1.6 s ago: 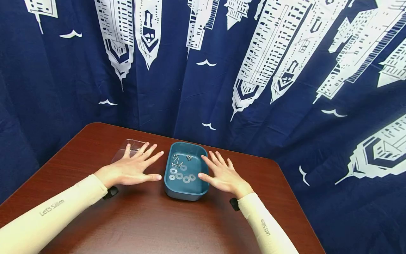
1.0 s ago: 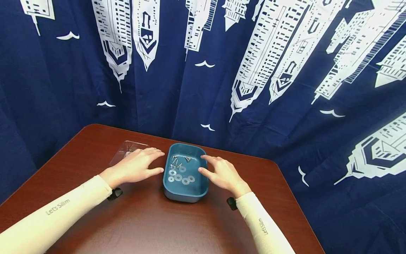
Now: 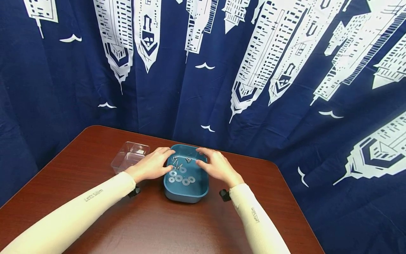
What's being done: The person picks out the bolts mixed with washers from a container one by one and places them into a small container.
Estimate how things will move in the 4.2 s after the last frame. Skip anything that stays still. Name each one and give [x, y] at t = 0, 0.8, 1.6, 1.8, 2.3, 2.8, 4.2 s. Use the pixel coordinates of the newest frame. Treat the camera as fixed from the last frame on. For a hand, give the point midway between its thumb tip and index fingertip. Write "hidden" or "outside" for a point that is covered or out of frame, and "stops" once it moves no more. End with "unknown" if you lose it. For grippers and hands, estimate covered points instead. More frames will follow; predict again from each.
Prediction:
right hand: [200, 156] [195, 149] [190, 148] [189, 148] [189, 151] [191, 156] [190, 159]

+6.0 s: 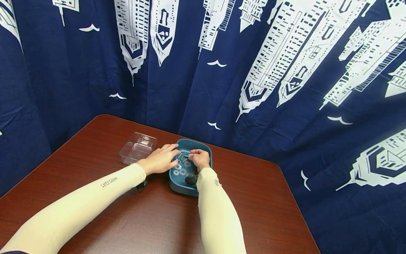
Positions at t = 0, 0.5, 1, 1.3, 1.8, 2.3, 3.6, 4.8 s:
small silver bolt: [188, 156] [189, 154] [189, 153] [189, 152] [189, 145] [188, 140] [176, 135] [166, 133]
left hand: [184, 157] [184, 157] [184, 157] [184, 157] [184, 156] [180, 151] [146, 138] [139, 145]
right hand: [194, 155] [194, 153] [194, 153] [194, 151] [195, 144] [193, 139] [182, 134] [172, 131]

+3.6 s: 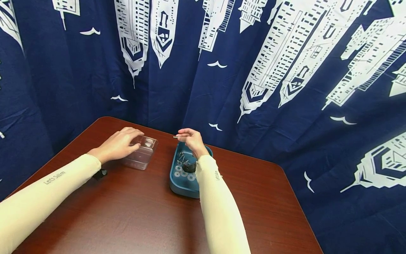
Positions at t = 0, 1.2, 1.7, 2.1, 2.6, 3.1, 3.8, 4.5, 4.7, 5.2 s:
small silver bolt: [176, 136] [167, 134] [162, 133] [158, 134] [154, 137] [148, 159] hidden hidden hidden hidden
left hand: [146, 139] [139, 147] [143, 148] [144, 148] unknown
right hand: [182, 136] [173, 133] [168, 132] [165, 133] [158, 137] [162, 137] [168, 136] [177, 137] [180, 137] [185, 139]

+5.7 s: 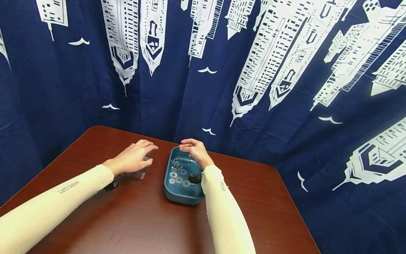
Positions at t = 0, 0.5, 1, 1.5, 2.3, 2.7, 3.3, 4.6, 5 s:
left hand: [159, 154] [171, 156] [178, 160] [178, 162] stops
right hand: [184, 145] [190, 148] [192, 151] [193, 153] [192, 157] [193, 158] [193, 160] [190, 163] [189, 162]

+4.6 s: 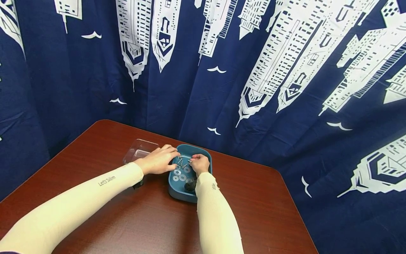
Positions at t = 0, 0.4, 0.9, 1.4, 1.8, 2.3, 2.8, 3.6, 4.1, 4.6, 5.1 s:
small silver bolt: [190, 162] [189, 162] [189, 161] [189, 160] [189, 157] [189, 153] [186, 148] [177, 145] [172, 145] [167, 144] [165, 143]
left hand: [182, 161] [182, 161] [183, 161] [183, 161] [183, 161] [183, 161] [179, 158] [164, 153] [154, 150] [145, 149] [142, 150]
right hand: [195, 161] [194, 160] [194, 159] [194, 158] [194, 156] [195, 151] [192, 146] [184, 144] [178, 143] [173, 141] [171, 141]

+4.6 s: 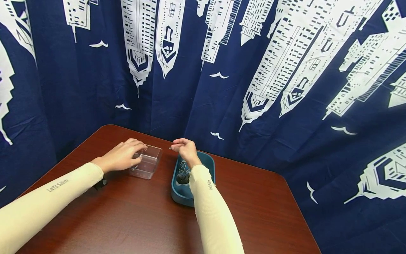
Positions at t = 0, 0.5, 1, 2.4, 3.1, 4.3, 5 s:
small silver bolt: [171, 147] [169, 147] [164, 147] hidden [146, 161] hidden hidden
left hand: [149, 153] [146, 154] [145, 155] [148, 157] [150, 157] [177, 159] [186, 163]
right hand: [177, 145] [175, 145] [170, 144] [174, 146] [187, 148] [195, 154] [197, 159]

